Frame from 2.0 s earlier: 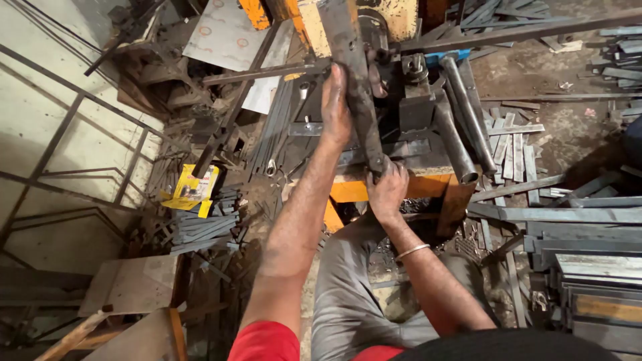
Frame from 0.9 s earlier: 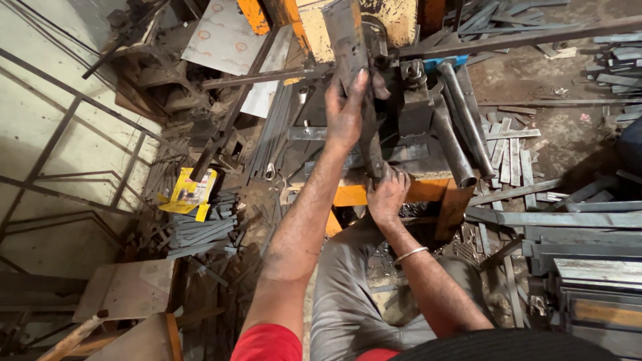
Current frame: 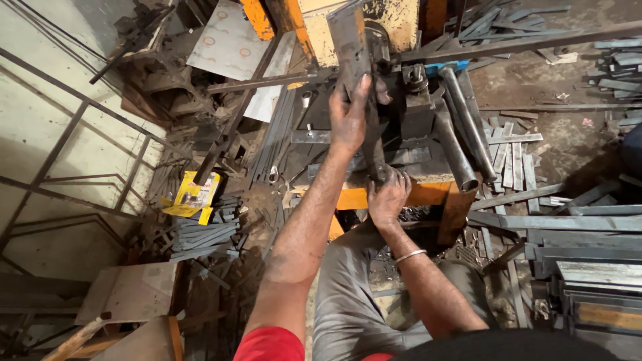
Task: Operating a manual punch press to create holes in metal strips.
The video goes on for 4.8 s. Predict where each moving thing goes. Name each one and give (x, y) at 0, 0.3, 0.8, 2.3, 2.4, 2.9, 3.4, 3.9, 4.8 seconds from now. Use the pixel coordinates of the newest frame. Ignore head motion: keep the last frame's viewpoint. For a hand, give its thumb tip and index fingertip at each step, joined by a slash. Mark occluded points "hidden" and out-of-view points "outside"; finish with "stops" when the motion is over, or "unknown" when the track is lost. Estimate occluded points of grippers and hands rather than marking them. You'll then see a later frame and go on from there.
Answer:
flat steel strip with punched holes: (364, 94) (366, 95) (367, 93) (367, 87) (368, 87) (365, 87) (368, 83) (369, 83) (376, 86)
left hand: (365, 80)/(373, 79) (366, 82)/(375, 76) (370, 81)/(376, 75) (374, 78)/(381, 70) (374, 78)/(379, 68) (373, 76)/(380, 69) (375, 74)/(381, 64) (377, 73)/(383, 67) (376, 74)/(382, 52)
right hand: (371, 182)/(387, 165) (372, 182)/(388, 166) (386, 163)/(403, 147) (370, 31)/outside (377, 31)/outside (363, 29)/(375, 4) (364, 24)/outside (368, 24)/outside (367, 24)/outside

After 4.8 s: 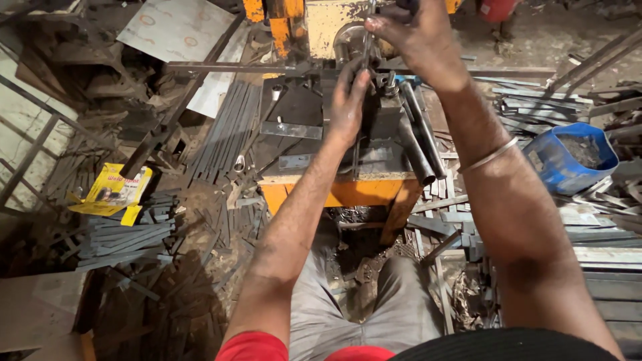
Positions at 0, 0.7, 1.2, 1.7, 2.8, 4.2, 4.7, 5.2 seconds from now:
flat steel strip with punched holes: (361, 85) (371, 85) (372, 86) (357, 107) (181, 254) hidden hidden (496, 262)
flat steel strip with punched holes: (364, 85) (377, 85) (378, 86) (362, 108) (321, 156) hidden hidden hidden
left hand: (364, 75)/(364, 58) (378, 83)/(371, 61) (380, 86)/(372, 64) (355, 85)/(353, 70) (116, 275)/(135, 250) unknown
right hand: (368, 26)/(380, 0) (388, 28)/outside (387, 35)/(394, 1) unknown

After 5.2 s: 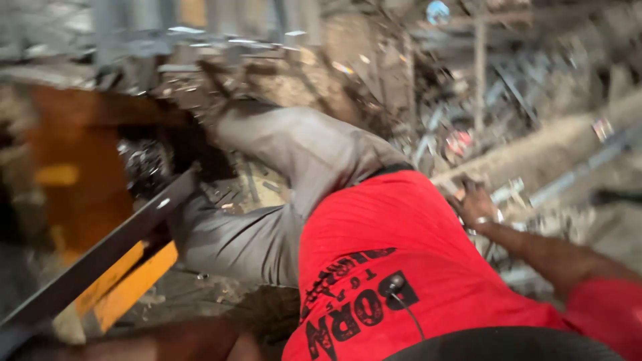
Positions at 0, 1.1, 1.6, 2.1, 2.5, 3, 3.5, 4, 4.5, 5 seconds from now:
flat steel strip with punched holes: (95, 261) outside hidden outside outside hidden outside outside outside outside
orange tape measure: (459, 191) (64, 353) (187, 161) (146, 247) (154, 230) (142, 206) (115, 211) (101, 206) (104, 200) (101, 197)
left hand: outside outside/(55, 354) outside outside outside outside outside outside outside outside
right hand: (449, 196)/(465, 176) outside (174, 205)/(168, 196) (113, 318)/(118, 296) (135, 290)/(130, 275) (115, 276)/(120, 259) (76, 295)/(70, 276) (59, 298)/(48, 271) (64, 290)/(64, 259) (63, 289)/(54, 260)

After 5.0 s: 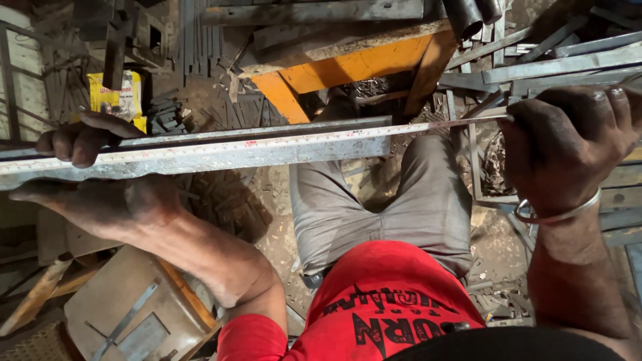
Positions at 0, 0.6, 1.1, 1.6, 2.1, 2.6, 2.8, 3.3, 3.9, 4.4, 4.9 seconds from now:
flat steel strip with punched holes: (181, 157) (188, 142) (148, 65) (193, 102) outside outside outside stops
flat steel strip with punched holes: (313, 13) (313, 13) (313, 13) (313, 13) (313, 13) (313, 13) (313, 13) (262, 59) (218, 96) (316, 133) (330, 127)
orange tape measure: (547, 120) (443, 150) (502, 161) (507, 153) (522, 172) (513, 160) (518, 164) (512, 181) (520, 182) (434, 177) (400, 177)
left hand: (10, 197)/(59, 163) (141, 145)/(171, 122) (104, 13)/(128, 28) (236, 85)/(249, 86) outside outside (222, 22)/(221, 38) (184, 63)/(190, 63) (206, 88)/(225, 60) (324, 138)/(345, 109) (345, 148)/(334, 126)
right hand: (508, 126)/(523, 113) (424, 147)/(435, 141) (484, 149)/(495, 154) (491, 149)/(493, 146) (511, 167)/(509, 162) (499, 156)/(499, 161) (506, 160)/(505, 164) (502, 171)/(501, 165) (513, 161)/(513, 171) (425, 153)/(440, 152) (399, 155)/(414, 154)

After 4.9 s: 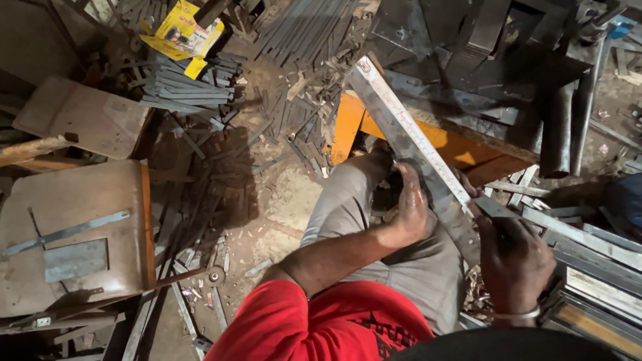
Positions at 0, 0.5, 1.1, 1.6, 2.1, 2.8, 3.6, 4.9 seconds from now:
flat steel strip with punched holes: (421, 35) (421, 35) (421, 35) (421, 35) (421, 35) (421, 35) (421, 35) outside
flat steel strip with punched holes: (416, 162) (492, 126) outside outside (422, 152) (309, 139) (373, 114) (297, 150)
orange tape measure: (502, 233) (536, 260) (537, 266) (527, 257) (480, 241) (397, 49) stops
left hand: (411, 187)/(407, 165) (316, 104)/(378, 116) (306, 105)/(366, 117) (317, 107)/(375, 113) (299, 133)/(319, 119) (236, 141)/(263, 124) (340, 108)/(395, 102) (298, 166)/(308, 168)
right hand: (484, 217)/(492, 224) (524, 232)/(539, 244) (530, 236)/(551, 246) (519, 235)/(534, 245) (493, 223)/(491, 214) (388, 61)/(399, 40) (398, 210)/(414, 181) (419, 38)/(427, 31)

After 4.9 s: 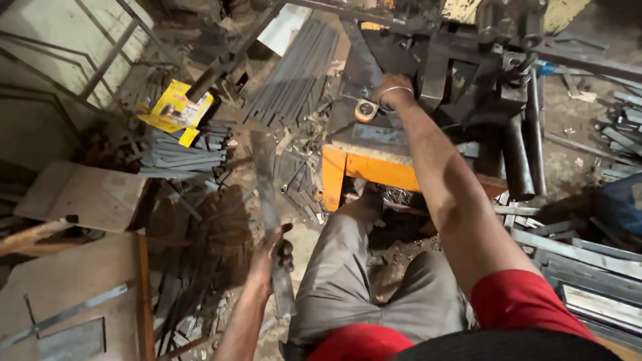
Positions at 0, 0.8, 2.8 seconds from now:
flat steel strip with punched holes: (363, 52) (294, 215) hidden
flat steel strip with punched holes: (271, 221) (297, 199) hidden
left hand: (278, 229)/(291, 228) (301, 193)/(309, 185) (192, 276)/(176, 278)
right hand: (379, 93)/(386, 87) (311, 228)/(309, 219) (528, 224)/(536, 218)

